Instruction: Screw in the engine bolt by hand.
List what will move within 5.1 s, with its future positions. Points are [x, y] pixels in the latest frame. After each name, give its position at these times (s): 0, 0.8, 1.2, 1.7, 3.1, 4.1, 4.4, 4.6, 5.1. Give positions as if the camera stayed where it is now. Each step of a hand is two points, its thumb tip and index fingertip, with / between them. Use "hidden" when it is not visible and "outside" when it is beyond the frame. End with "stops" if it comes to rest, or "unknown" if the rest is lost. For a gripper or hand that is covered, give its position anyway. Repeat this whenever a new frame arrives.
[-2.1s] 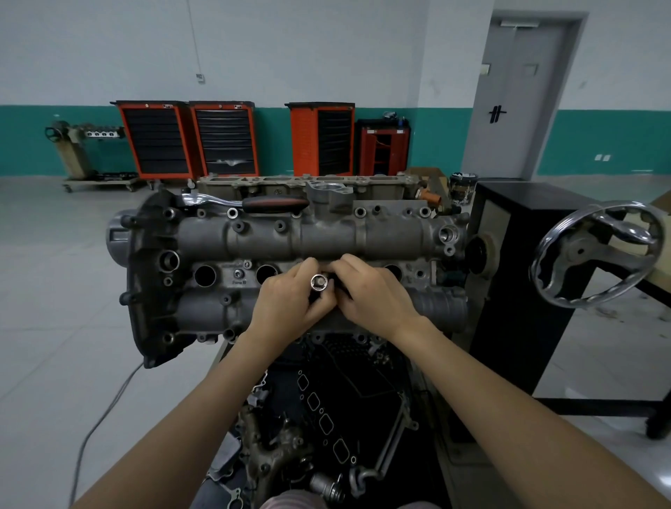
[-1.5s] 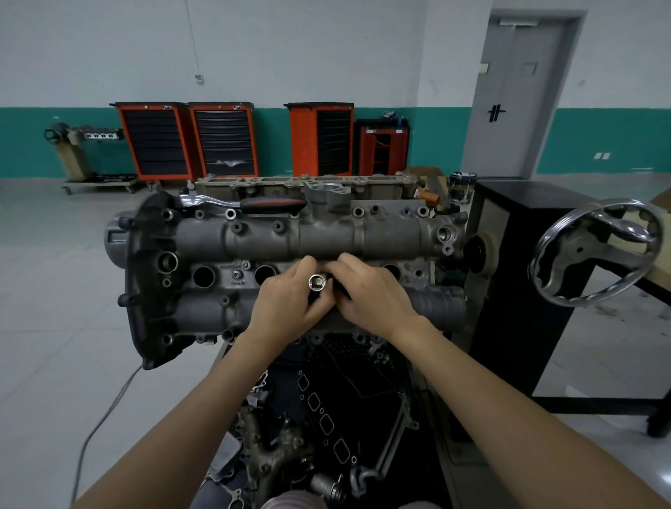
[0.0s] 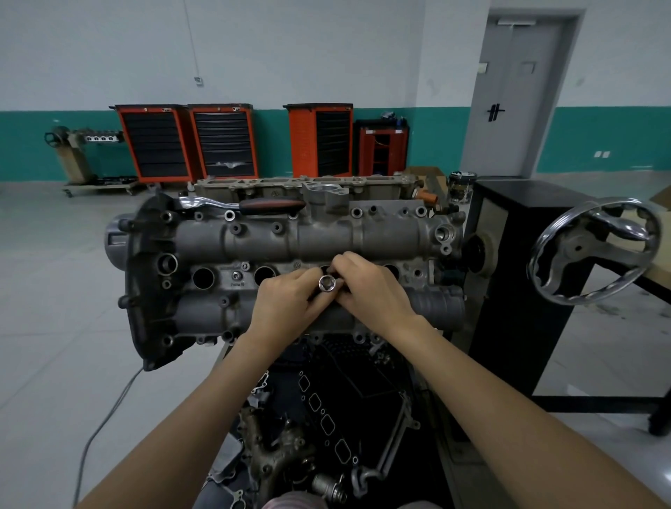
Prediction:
right hand: [332, 279]/[337, 273] [327, 281]/[326, 268] [333, 284]/[328, 273] [332, 292]/[321, 262] [336, 284]/[334, 275] [329, 286]/[321, 260] [335, 281]/[337, 277] [326, 283]/[321, 259] [329, 281]/[330, 265]

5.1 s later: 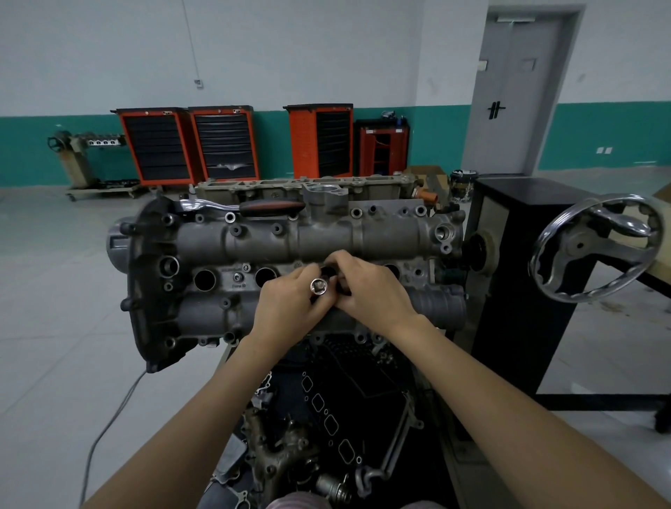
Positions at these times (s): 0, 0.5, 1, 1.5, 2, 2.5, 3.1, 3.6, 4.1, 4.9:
right hand: [330, 281]/[330, 266] [329, 281]/[336, 273] [334, 280]/[337, 275] [335, 280]/[336, 273] [336, 282]/[339, 278] [335, 280]/[336, 274] [331, 284]/[325, 270] [329, 286]/[325, 266] [329, 284]/[327, 269] [334, 290]/[321, 263]

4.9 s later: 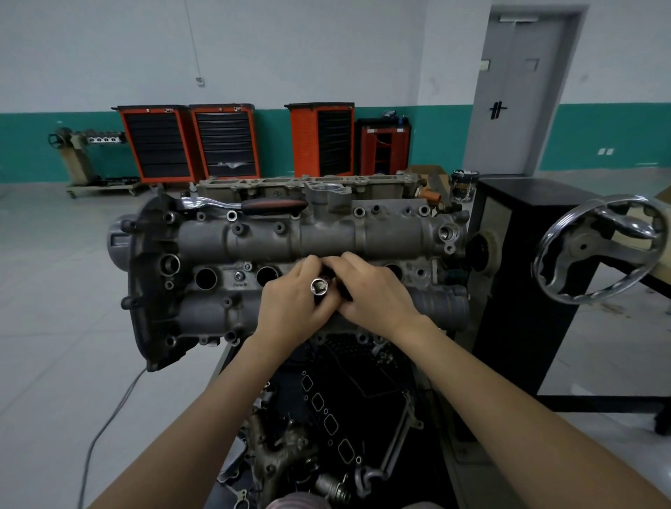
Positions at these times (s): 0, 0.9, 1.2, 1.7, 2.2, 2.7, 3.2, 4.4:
left hand: [332, 279]/[316, 281] [333, 274]/[311, 293] [333, 277]/[313, 285] [331, 279]/[314, 288] [331, 277]/[315, 285] [332, 275]/[313, 283] [330, 278]/[314, 288] [335, 275]/[312, 295]
right hand: [336, 290]/[323, 263] [330, 283]/[334, 269] [337, 282]/[328, 268] [336, 287]/[328, 270] [335, 290]/[322, 265] [334, 284]/[326, 268] [333, 288]/[323, 266] [334, 281]/[337, 275]

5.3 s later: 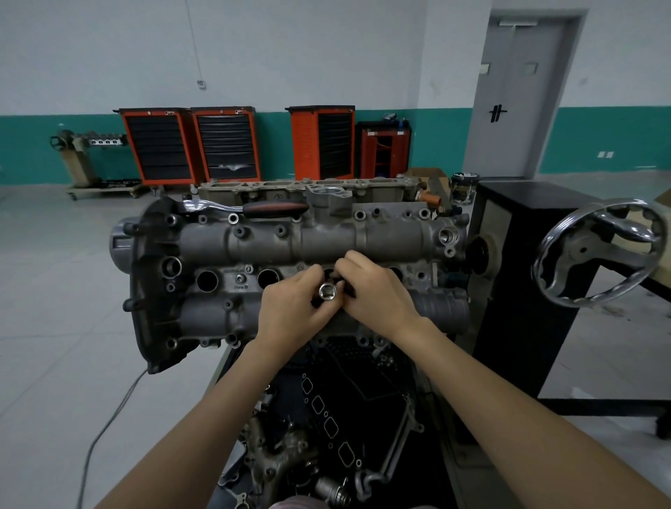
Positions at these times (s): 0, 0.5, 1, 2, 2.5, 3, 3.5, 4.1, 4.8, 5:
left hand: [336, 280]/[315, 294] [333, 283]/[315, 287] [339, 292]/[336, 272] [314, 240]/[349, 220] [328, 290]/[323, 260] [313, 266]/[331, 243] [292, 236]/[313, 213] [348, 289]/[325, 286] [344, 263]/[310, 283] [342, 263]/[307, 283]
right hand: [338, 282]/[341, 280] [336, 288]/[331, 278] [328, 294]/[331, 283] [351, 281]/[356, 245] [324, 255]/[311, 229] [328, 295]/[338, 249] [330, 305]/[348, 255] [349, 299]/[356, 277] [329, 282]/[336, 276] [336, 285]/[347, 286]

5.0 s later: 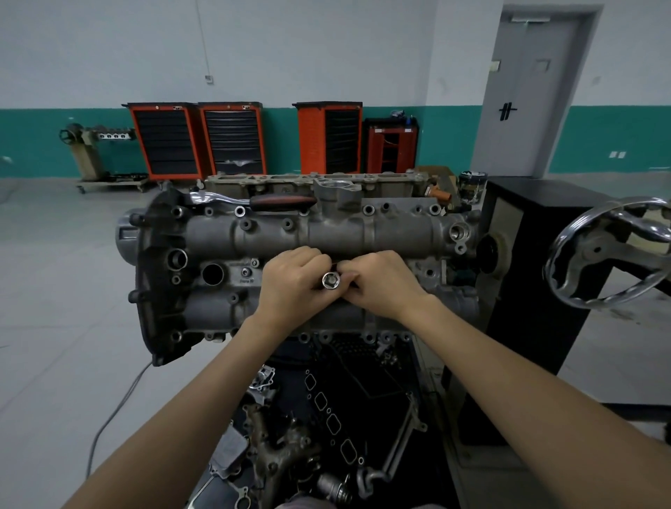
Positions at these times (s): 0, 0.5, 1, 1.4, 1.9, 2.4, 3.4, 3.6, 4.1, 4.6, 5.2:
left hand: [350, 258]/[314, 278] [345, 269]/[318, 284] [342, 275]/[320, 285] [350, 271]/[319, 292] [346, 273]/[318, 290] [347, 273]/[322, 286] [348, 268]/[319, 284] [344, 270]/[324, 278] [346, 270]/[320, 281] [347, 275]/[320, 286] [347, 271]/[322, 288]
right hand: [342, 281]/[353, 282] [342, 280]/[353, 282] [343, 279]/[353, 278] [341, 280]/[357, 283] [339, 278]/[353, 281] [341, 278]/[354, 278] [337, 277]/[348, 275] [338, 280]/[348, 268] [340, 279]/[353, 277] [345, 280]/[357, 284] [343, 281]/[355, 285]

